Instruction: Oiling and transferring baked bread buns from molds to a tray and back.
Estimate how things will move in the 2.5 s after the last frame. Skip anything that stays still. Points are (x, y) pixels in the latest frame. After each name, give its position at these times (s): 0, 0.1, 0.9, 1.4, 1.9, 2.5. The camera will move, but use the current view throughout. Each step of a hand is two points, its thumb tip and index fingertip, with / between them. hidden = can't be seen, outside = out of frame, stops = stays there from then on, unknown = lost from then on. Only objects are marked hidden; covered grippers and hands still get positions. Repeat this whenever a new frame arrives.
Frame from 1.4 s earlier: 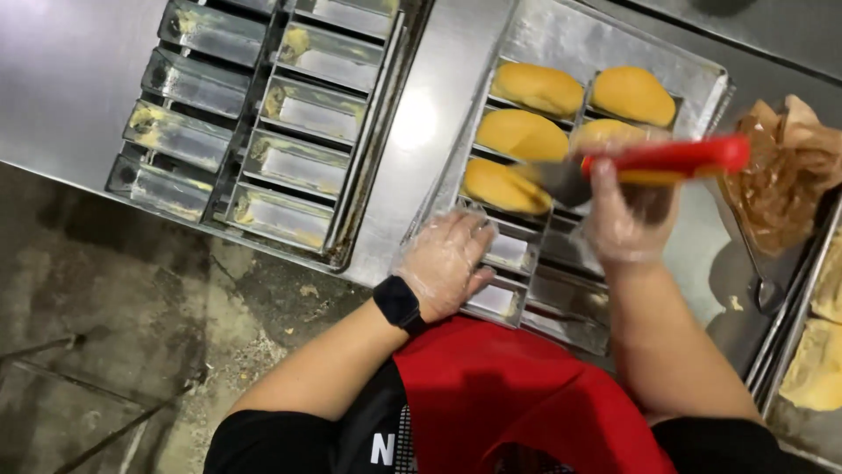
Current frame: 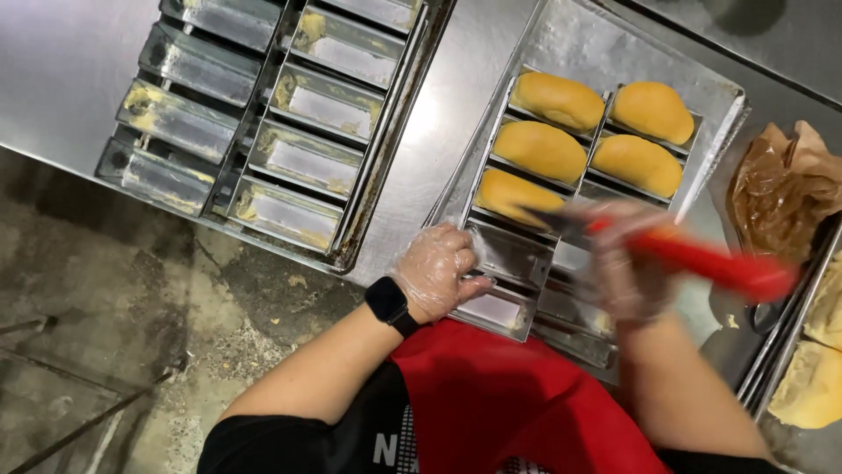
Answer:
scraper with red and yellow handle: (658, 245) (680, 196) (575, 200) (564, 216) (576, 110) (636, 205)
golden bread bun: (520, 199) (520, 199) (520, 199) (520, 199) (520, 199) (521, 233)
left hand: (486, 288)/(469, 269) (486, 290)/(468, 271) (482, 281)/(468, 262) (482, 283)/(472, 262) (486, 287)/(470, 268) (504, 255)/(500, 189)
right hand: (597, 232)/(621, 228) (623, 184)/(655, 170) (540, 189)/(546, 180) (530, 204)/(535, 197) (545, 133)/(549, 118) (606, 242)/(617, 210)

